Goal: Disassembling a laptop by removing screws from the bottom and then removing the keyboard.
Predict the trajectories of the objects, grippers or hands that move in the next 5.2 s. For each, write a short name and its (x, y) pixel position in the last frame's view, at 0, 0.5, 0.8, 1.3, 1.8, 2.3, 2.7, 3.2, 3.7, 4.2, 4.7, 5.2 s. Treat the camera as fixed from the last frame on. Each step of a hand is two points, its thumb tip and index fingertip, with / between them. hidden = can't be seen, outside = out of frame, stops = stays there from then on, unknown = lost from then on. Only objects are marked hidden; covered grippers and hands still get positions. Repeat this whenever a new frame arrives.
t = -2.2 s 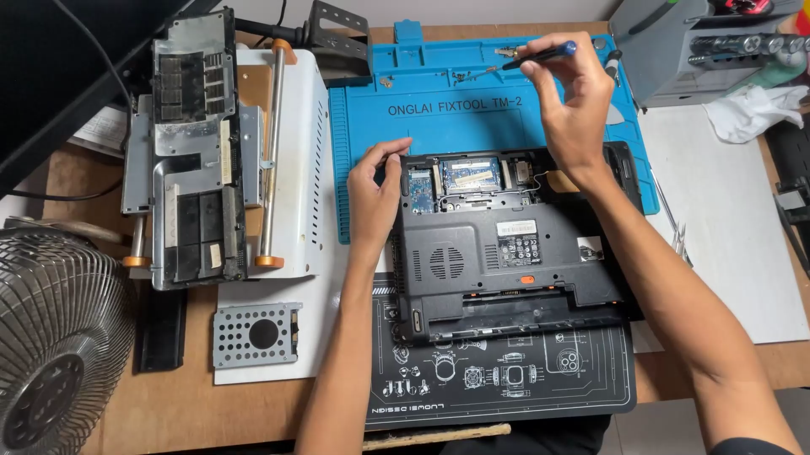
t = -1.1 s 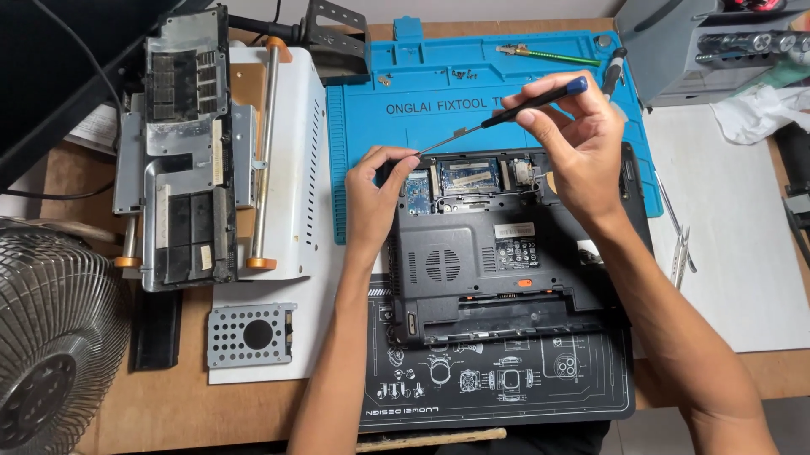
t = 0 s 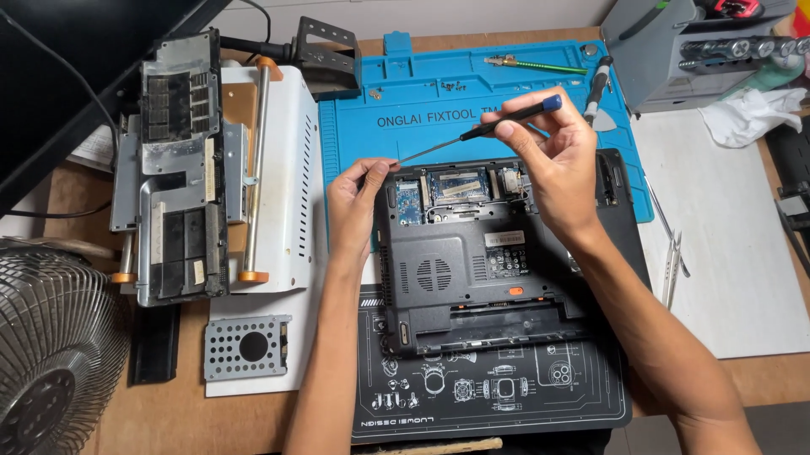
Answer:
black screwdriver with blue cap: (486, 129) (488, 127) (486, 127) (467, 70) (424, 98) (416, 110) (422, 113) (422, 119) stops
left hand: (385, 162)/(396, 164) (393, 162)/(403, 166) (367, 151)/(391, 146) (363, 157)/(395, 152) (375, 163)/(395, 153) (382, 167)/(398, 155) (384, 167)/(399, 156) stops
right hand: (499, 123)/(508, 114) (505, 115)/(516, 96) (500, 115)/(518, 89) (490, 33)/outside (422, 77)/(451, 26) (409, 98)/(425, 54) (405, 103)/(431, 54) (409, 95)/(428, 66) (408, 103)/(422, 72) (419, 106)/(434, 78) (418, 104)/(429, 85) (410, 104)/(423, 75)

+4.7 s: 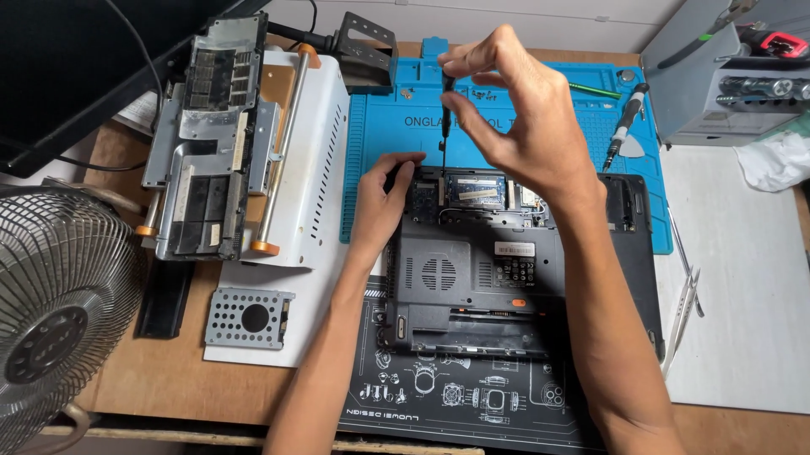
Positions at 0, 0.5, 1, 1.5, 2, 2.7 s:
right hand: (446, 96)/(458, 78) (438, 95)/(454, 68) (435, 92)/(462, 64) (434, 97)/(470, 68) (438, 92)/(464, 73) (448, 89)/(477, 73)

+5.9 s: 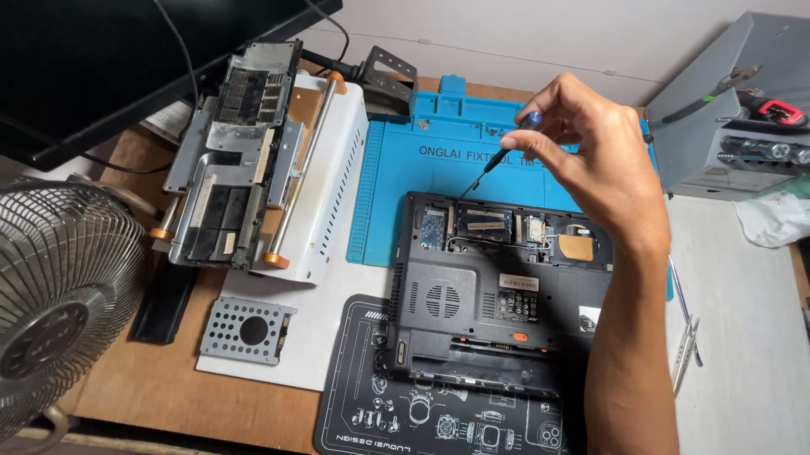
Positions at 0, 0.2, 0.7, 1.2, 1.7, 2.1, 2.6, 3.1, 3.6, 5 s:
black screwdriver with blue cap: (496, 157) (495, 159) (497, 159) (491, 161) (483, 165) (490, 169) (503, 159) (574, 153) (601, 147) (637, 150)
hard drive in perforated metal caddy: (247, 330) (247, 330) (247, 330) (247, 330) (247, 330) (247, 330) (247, 330) (247, 330) (255, 344) (546, 150)
right hand: (499, 140)/(535, 131) (499, 139)/(533, 131) (491, 136)/(535, 141) (482, 145)/(514, 131) (474, 159)/(515, 149) (474, 175)/(493, 166) (481, 157)/(498, 163) (547, 130)/(560, 146) (580, 121)/(591, 144) (568, 154)/(592, 154)

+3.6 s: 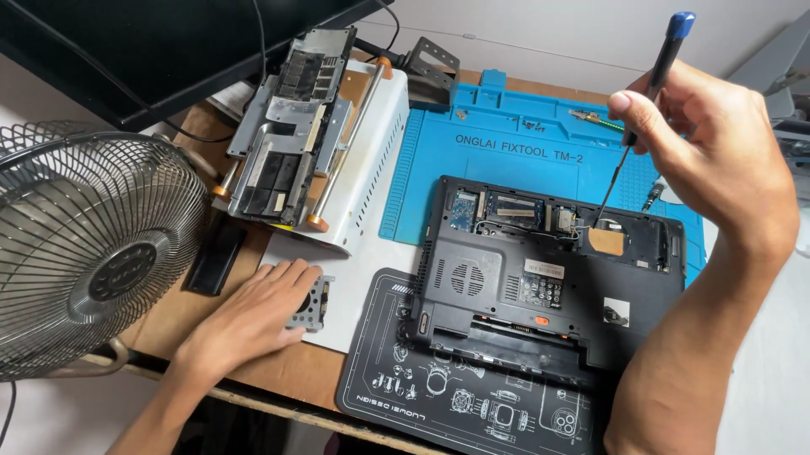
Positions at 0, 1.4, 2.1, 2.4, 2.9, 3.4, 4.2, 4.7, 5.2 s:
black screwdriver with blue cap: (635, 126) (673, 132) (718, 133) (712, 133) (685, 152) (703, 215) (695, 236) (716, 242) (716, 241)
hard drive in perforated metal caddy: (294, 300) (580, 130) (610, 145) (610, 147) (607, 174) (638, 221) (637, 228) (640, 235) (641, 234)
left hand: (302, 331)/(322, 282) (571, 100)/(561, 113) (575, 131)/(563, 120) (575, 137)/(551, 145) (579, 163)/(557, 168) (609, 220)/(598, 220) (619, 230)/(606, 231) (609, 195)/(596, 200) (603, 225)/(610, 215)
right hand: (615, 101)/(625, 124) (602, 135)/(626, 137) (674, 123)/(660, 126) (670, 122)/(656, 128) (655, 156)/(642, 158) (670, 200)/(665, 190) (660, 212)/(656, 202) (677, 220)/(669, 211) (679, 220)/(671, 212)

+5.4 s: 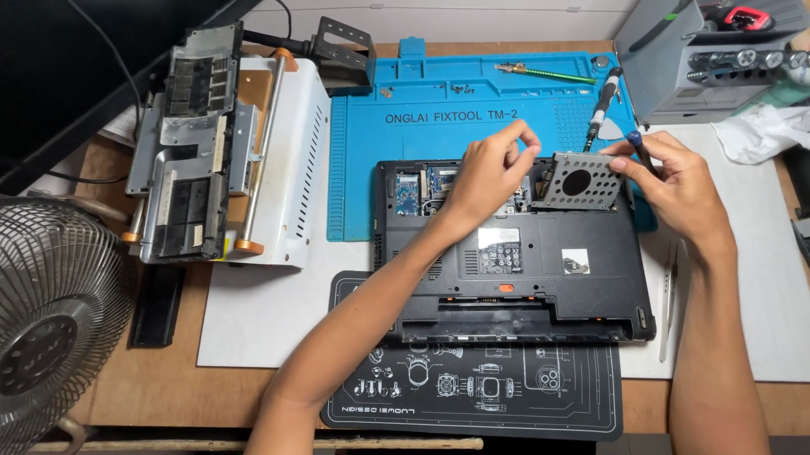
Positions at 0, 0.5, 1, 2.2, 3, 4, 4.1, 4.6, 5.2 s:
black screwdriver with blue cap: (653, 174) (638, 170) (630, 161) (700, 187) (705, 194) (708, 184) stops
hard drive in perforated metal caddy: (582, 182) (572, 182) stops
left hand: (539, 151)/(538, 159) (547, 165)/(540, 174) (566, 187)/(547, 188) (529, 181)/(543, 177) (520, 196)/(544, 180) (531, 181)/(537, 184) (529, 183)/(537, 185) (532, 184)/(540, 182) (542, 187)/(545, 182)
right hand: (614, 161)/(605, 152) (600, 161)/(588, 149) (605, 158)/(595, 155) (692, 177)/(697, 164) (693, 173)/(706, 161) (647, 184)/(649, 165) (624, 186)/(616, 173) (594, 199)/(592, 184) (586, 203)/(579, 197)

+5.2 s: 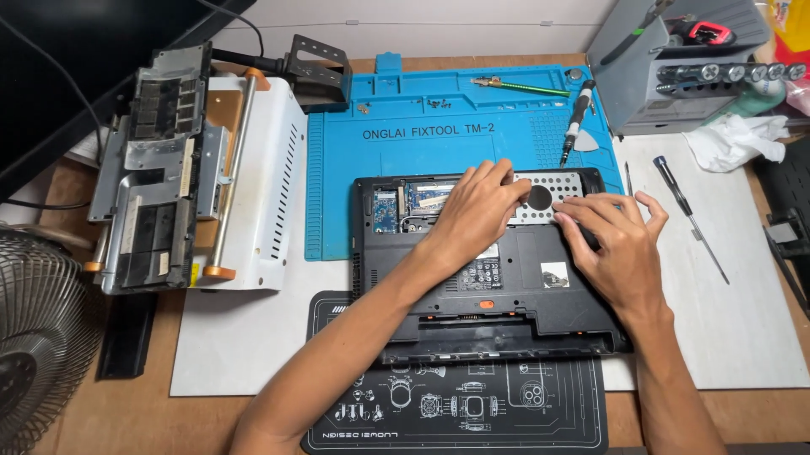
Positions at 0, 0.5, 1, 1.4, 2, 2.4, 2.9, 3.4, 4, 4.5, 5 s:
left hand: (518, 201)/(521, 196) (512, 201)/(526, 193) (493, 204)/(528, 190) (492, 203)/(526, 192) (491, 206)/(528, 196) (498, 200)/(529, 193) (500, 200)/(528, 194) (493, 211)/(524, 192) (494, 214)/(524, 190) (492, 203)/(517, 199) (481, 200)/(519, 193)
right hand: (561, 217)/(554, 211) (561, 217)/(557, 213) (558, 219)/(555, 212) (558, 219)/(555, 211) (558, 218)/(553, 212) (558, 218)/(554, 212) (557, 218)/(554, 211) (557, 220)/(561, 202) (553, 218)/(554, 202) (586, 221)/(579, 199) (590, 219)/(580, 204)

